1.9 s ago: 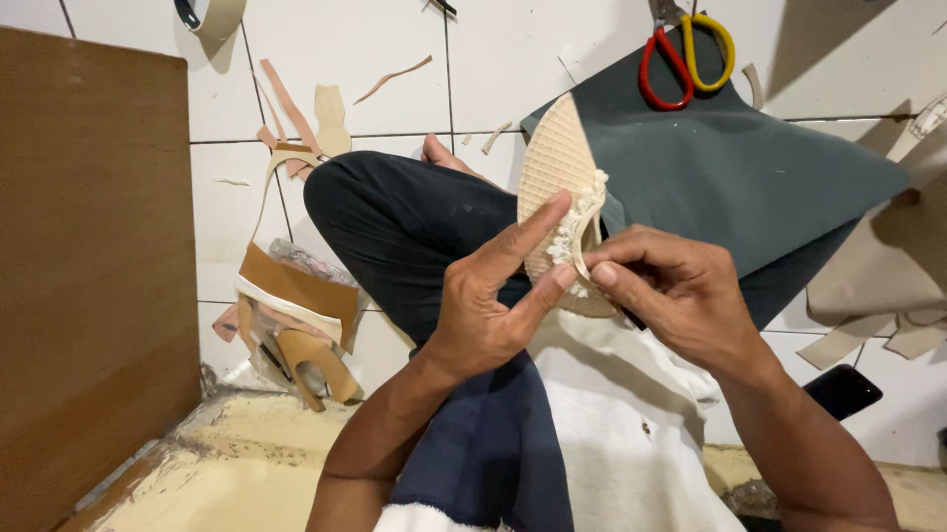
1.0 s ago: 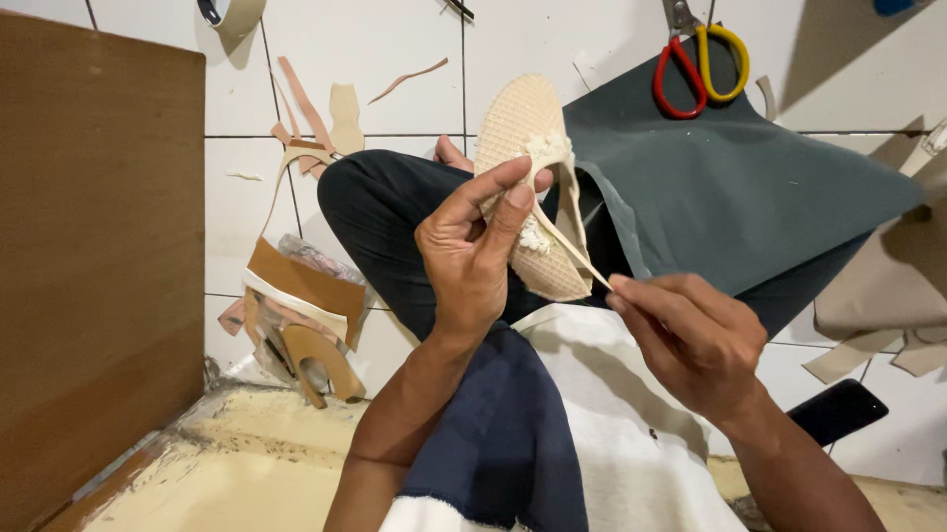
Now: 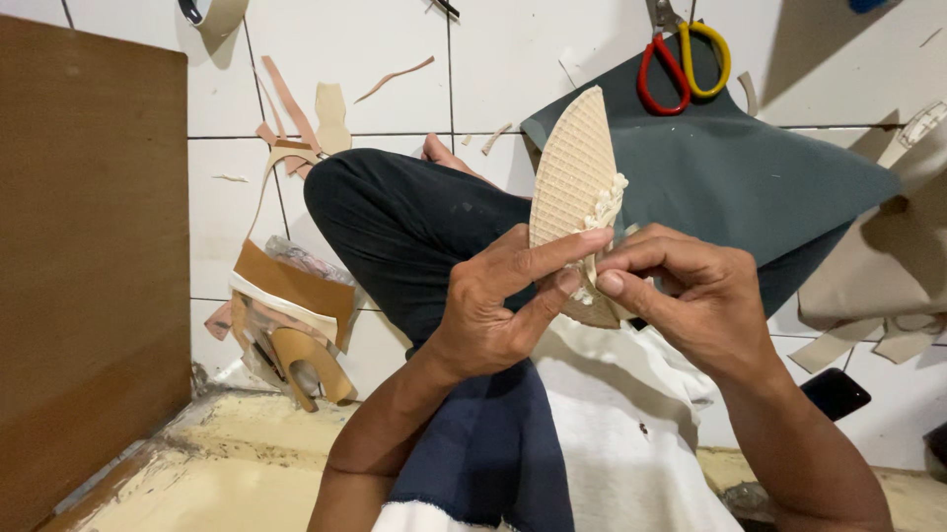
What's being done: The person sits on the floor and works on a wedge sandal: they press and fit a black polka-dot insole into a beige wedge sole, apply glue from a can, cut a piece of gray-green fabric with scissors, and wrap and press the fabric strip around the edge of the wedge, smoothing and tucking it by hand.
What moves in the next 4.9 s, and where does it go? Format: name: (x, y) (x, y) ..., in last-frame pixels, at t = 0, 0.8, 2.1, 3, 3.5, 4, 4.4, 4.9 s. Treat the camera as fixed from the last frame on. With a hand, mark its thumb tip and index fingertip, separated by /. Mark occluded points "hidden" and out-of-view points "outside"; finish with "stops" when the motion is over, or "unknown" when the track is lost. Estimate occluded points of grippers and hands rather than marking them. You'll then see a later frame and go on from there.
beige textured shoe upper with white floral trim and strap: (580, 199) (564, 198) (568, 219) (588, 233) (611, 228) (623, 227) (619, 230) (582, 247)
left hand: (578, 282)/(597, 234) (567, 267)/(580, 214) (545, 263)/(532, 196) (546, 273)/(555, 254) (561, 283)/(565, 271) (578, 300)/(581, 281) (581, 295)/(584, 287) (559, 258)/(563, 257)
right hand: (611, 281)/(604, 269) (601, 286)/(597, 282) (578, 276)/(587, 272) (594, 287)/(591, 274) (616, 265)/(600, 259) (613, 270)/(607, 271) (623, 274)/(611, 275) (572, 305)/(585, 298)

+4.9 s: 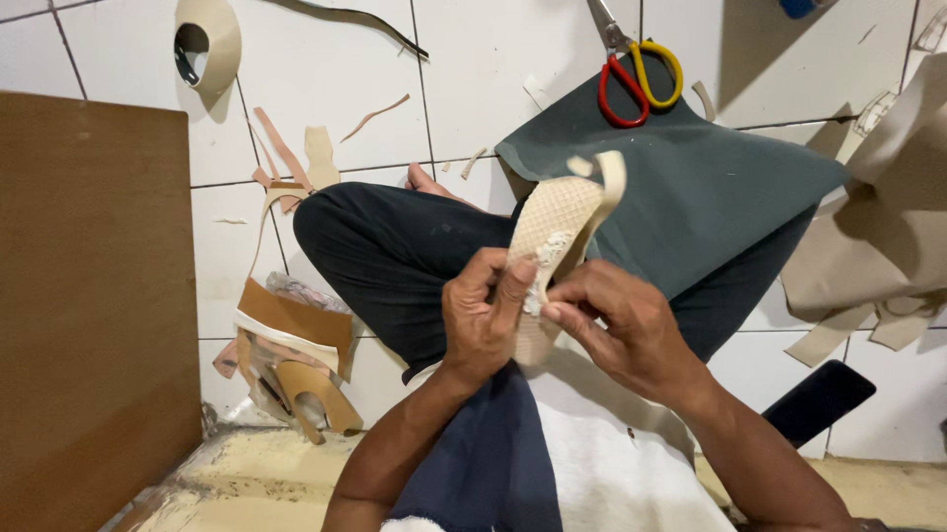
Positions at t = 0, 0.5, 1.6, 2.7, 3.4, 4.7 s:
beige textured shoe upper with white floral trim and strap: (550, 254) (532, 263) (592, 251) (509, 209) (514, 213) (518, 217)
left hand: (530, 266)/(536, 266) (491, 240)/(503, 248) (566, 284)/(553, 290) (541, 275)/(517, 204) (542, 291)/(518, 191) (561, 320)/(536, 241)
right hand: (546, 309)/(557, 302) (630, 249)/(602, 236) (595, 270)/(586, 252) (567, 283)/(562, 246) (582, 279)/(576, 256) (589, 313)/(586, 298)

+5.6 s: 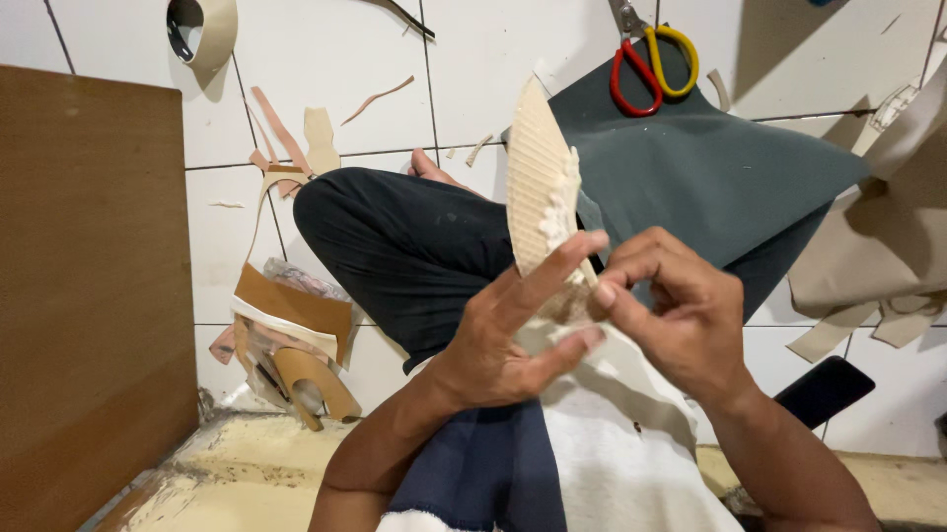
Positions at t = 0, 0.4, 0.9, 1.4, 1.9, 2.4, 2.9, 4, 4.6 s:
beige textured shoe upper with white floral trim and strap: (545, 199) (536, 226) (544, 221) (542, 222) (532, 214) (534, 216) (546, 215) (552, 209) (559, 235)
left hand: (591, 333)/(579, 239) (577, 313)/(555, 213) (571, 305)/(551, 206) (570, 321)/(548, 207) (569, 314)/(537, 205) (576, 319)/(544, 211) (583, 337)/(569, 246) (573, 299)/(568, 224) (580, 309)/(565, 206)
right hand: (603, 293)/(603, 290) (594, 322)/(588, 277) (602, 316)/(619, 241) (624, 309)/(623, 281) (619, 325)/(621, 296) (612, 336)/(621, 315) (614, 325)/(613, 311) (591, 320)/(605, 268) (614, 306)/(613, 277)

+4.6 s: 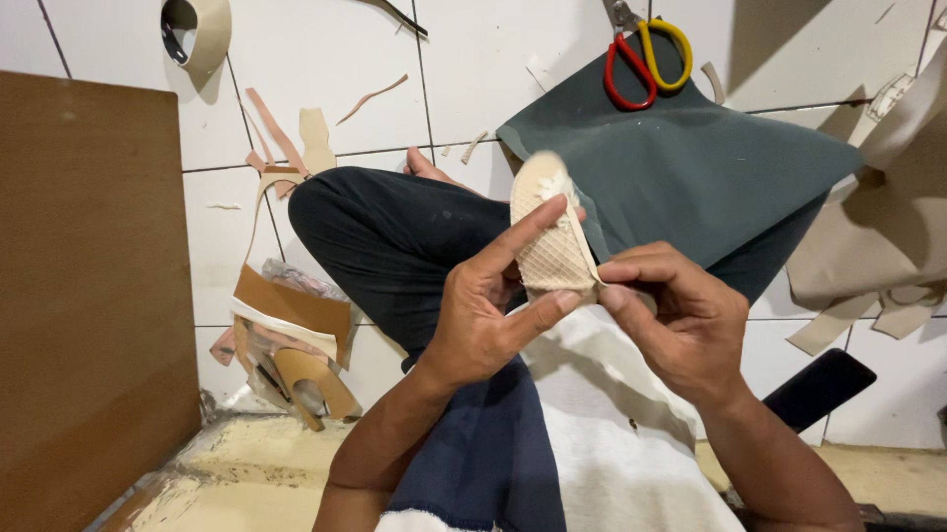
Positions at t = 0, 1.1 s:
left hand: (573, 303)/(557, 201) (574, 295)/(584, 258)

